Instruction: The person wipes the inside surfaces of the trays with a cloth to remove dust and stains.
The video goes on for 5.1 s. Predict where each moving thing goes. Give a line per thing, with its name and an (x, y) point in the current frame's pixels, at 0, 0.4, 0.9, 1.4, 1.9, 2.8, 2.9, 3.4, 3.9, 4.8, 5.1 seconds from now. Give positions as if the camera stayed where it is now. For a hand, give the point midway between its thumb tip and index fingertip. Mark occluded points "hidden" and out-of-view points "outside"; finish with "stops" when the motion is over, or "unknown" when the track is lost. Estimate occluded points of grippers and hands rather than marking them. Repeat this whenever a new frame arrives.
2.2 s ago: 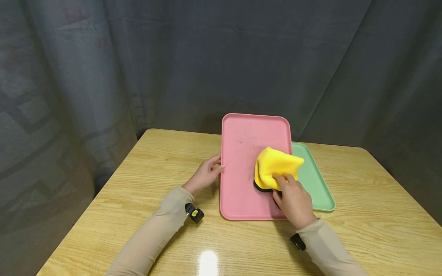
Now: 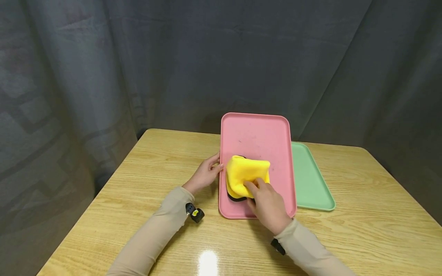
yellow cleaning cloth: (246, 177) (260, 176) (275, 175) (268, 176) (248, 178) (241, 182) (244, 182) (263, 182) (275, 180) (247, 183) (239, 186)
right hand: (249, 193) (263, 193) (278, 192) (269, 194) (251, 196) (246, 200) (249, 200) (269, 199) (277, 197) (250, 201) (242, 204)

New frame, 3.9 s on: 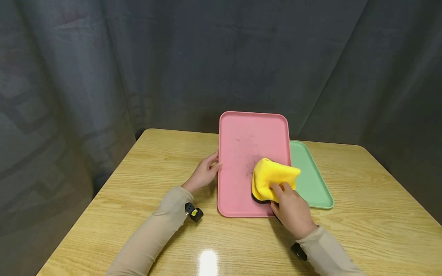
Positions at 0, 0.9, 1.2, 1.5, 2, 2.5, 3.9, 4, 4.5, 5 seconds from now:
yellow cleaning cloth: (273, 179) (246, 182) (238, 185) (237, 186) (245, 188) (265, 188) (236, 190) (236, 190) (243, 196) (263, 196)
right hand: (275, 196) (249, 200) (240, 203) (240, 205) (252, 205) (273, 204) (241, 208) (241, 209) (252, 212) (274, 212)

